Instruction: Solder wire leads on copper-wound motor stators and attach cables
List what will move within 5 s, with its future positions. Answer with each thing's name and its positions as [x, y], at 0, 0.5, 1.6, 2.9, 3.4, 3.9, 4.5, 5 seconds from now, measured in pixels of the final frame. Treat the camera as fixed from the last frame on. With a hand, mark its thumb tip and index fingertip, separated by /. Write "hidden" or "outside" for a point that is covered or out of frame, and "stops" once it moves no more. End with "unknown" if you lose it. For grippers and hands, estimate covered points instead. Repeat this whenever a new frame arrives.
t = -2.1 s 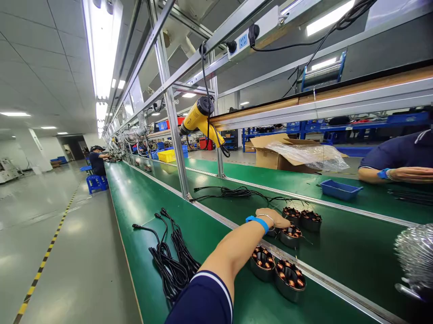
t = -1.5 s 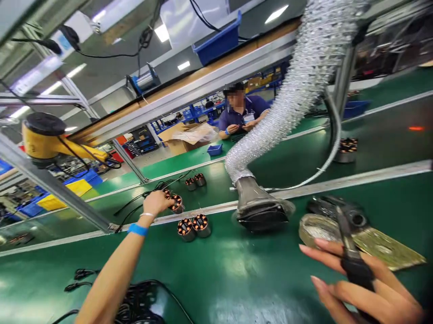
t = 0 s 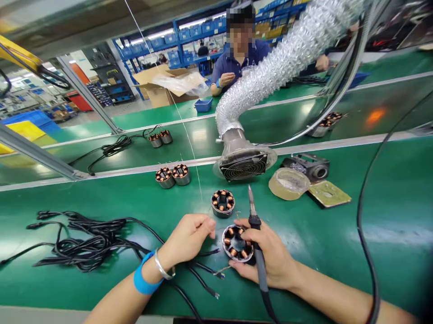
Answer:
soldering iron with grey handle: [258, 245] [253, 246] [253, 240] [261, 246] hidden hidden [289, 240] [270, 232]
copper-wound motor stator: [238, 244] [238, 243] [239, 239] [248, 250] hidden hidden [264, 245] [257, 235]
bundled black power cable: [98, 228] [98, 228] [98, 228] [98, 228] [98, 228] [95, 232] [125, 217] [122, 217]
thin silver solder wire: [177, 110] [177, 110] [177, 110] [177, 110] [177, 110] [177, 110] [177, 110] [166, 107]
left hand: [216, 224]/[210, 241] [211, 224]/[203, 234] [214, 237]/[205, 242] [208, 216]/[212, 201] [194, 213]/[197, 211] [169, 235]/[166, 237] [190, 224]/[190, 229] [227, 222]/[222, 241]
right hand: [236, 258]/[241, 239] [236, 258]/[239, 239] [233, 256]/[240, 230] [244, 262]/[246, 235] unknown

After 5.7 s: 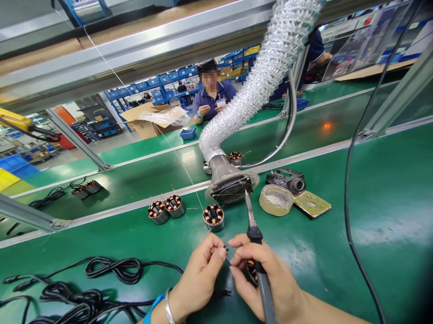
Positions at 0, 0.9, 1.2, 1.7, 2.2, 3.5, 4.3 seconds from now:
soldering iron with grey handle: [260, 265] [265, 264] [266, 266] [304, 259] [318, 260] [308, 285] [302, 298]
copper-wound motor stator: [253, 269] [259, 273] [259, 272] [263, 269] stops
bundled black power cable: [114, 268] [106, 274] [109, 272] [113, 267] [123, 261] [128, 258] [128, 258]
thin silver solder wire: [162, 135] [159, 137] [160, 137] [161, 136] [163, 147] stops
left hand: [224, 248]/[223, 258] [230, 263]/[226, 274] [230, 258]/[227, 268] [226, 244]/[225, 253] stops
right hand: [244, 267]/[241, 254] [241, 256]/[236, 253] [244, 257]/[235, 257] [281, 248]/[271, 224] [281, 251]/[272, 245] [279, 275]/[262, 263] [279, 283]/[261, 273]

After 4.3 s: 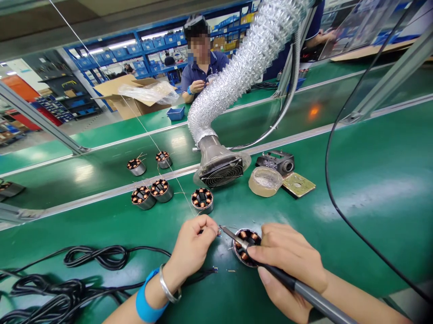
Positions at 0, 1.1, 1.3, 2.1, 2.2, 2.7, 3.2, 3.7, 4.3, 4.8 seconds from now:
soldering iron with grey handle: [292, 283] [295, 277] [300, 276] [297, 276] [295, 276] [299, 276] [300, 276] [283, 266] [256, 252] [260, 251]
bundled black power cable: [97, 257] [100, 255] [101, 254] [102, 254] [102, 254] [102, 254] [103, 253] [95, 258] [92, 261] [88, 264]
thin silver solder wire: [142, 124] [145, 127] [146, 127] [146, 129] [146, 129] [146, 129] [147, 129] [142, 125] [133, 121] [130, 121]
left hand: [216, 227]/[214, 237] [217, 227]/[215, 237] [217, 227]/[215, 237] [217, 228]/[216, 238] [217, 228]/[215, 238] [217, 228]/[216, 238] [217, 227]/[216, 237] [215, 231]/[217, 238] [225, 241]/[215, 250] [225, 237]/[216, 247]
right hand: [267, 267]/[251, 260] [269, 263]/[255, 256] [275, 264]/[259, 254] [272, 262]/[257, 255] [272, 264]/[256, 257] [272, 264]/[256, 256] [274, 261]/[259, 253] [273, 261]/[261, 251] [234, 238]/[227, 243] [237, 242]/[227, 238]

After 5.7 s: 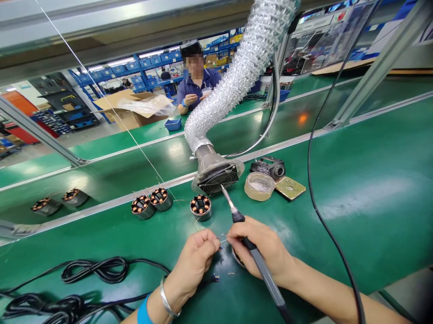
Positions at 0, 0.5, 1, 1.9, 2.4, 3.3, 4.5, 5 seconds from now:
soldering iron with grey handle: [252, 249] [283, 256] [315, 249] [302, 284] [307, 279] [266, 270] [258, 267] [262, 267]
bundled black power cable: [95, 269] [100, 269] [102, 270] [104, 268] [104, 267] [102, 269] [101, 269] [105, 268]
thin silver solder wire: [132, 138] [134, 141] [136, 143] [139, 147] [140, 147] [137, 146] stops
left hand: [223, 239]/[212, 249] [222, 241]/[214, 253] [226, 243]/[215, 252] [225, 241]/[216, 253] [227, 242]/[217, 253] [228, 251]/[221, 266] [224, 245]/[213, 259] [226, 245]/[215, 260]
right hand: [235, 237]/[230, 241] [259, 244]/[250, 228] [278, 245]/[266, 238] [278, 277]/[262, 270] [282, 273]/[267, 264] [242, 252]/[234, 257] [243, 255]/[235, 252] [243, 254]/[238, 249]

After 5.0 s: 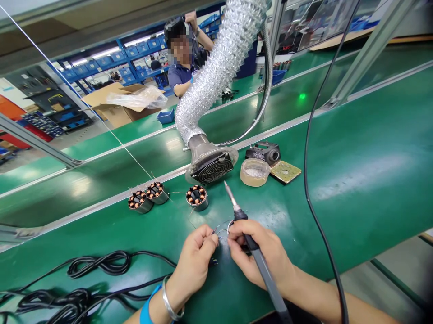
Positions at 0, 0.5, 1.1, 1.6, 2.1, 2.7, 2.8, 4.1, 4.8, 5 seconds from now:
soldering iron with grey handle: [254, 250] [257, 258] [314, 266] [309, 268] [297, 300] [296, 307] [296, 306] [295, 311] stops
thin silver solder wire: [120, 142] [123, 144] [126, 150] [127, 150] stops
right hand: [237, 240]/[230, 235] [242, 247]/[233, 244] [278, 255]/[267, 247] [273, 258]/[263, 250] [274, 286]/[258, 275] [274, 289]/[259, 279] [274, 290]/[259, 280] [277, 293]/[260, 283] [277, 291]/[259, 281] [278, 292]/[262, 283]

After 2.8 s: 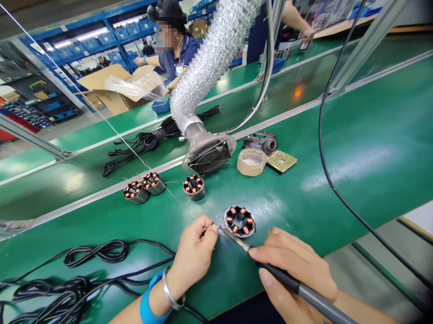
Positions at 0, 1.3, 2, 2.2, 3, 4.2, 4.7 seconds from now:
soldering iron with grey handle: [291, 282] [289, 286] [288, 285] [288, 285] [285, 284] [293, 201] [280, 227]
right hand: [269, 268]/[256, 260] [272, 271]/[257, 262] [272, 269]/[256, 261] [274, 270]/[259, 262] [268, 269]/[255, 264] [271, 189]/[270, 177] [250, 221]/[254, 216]

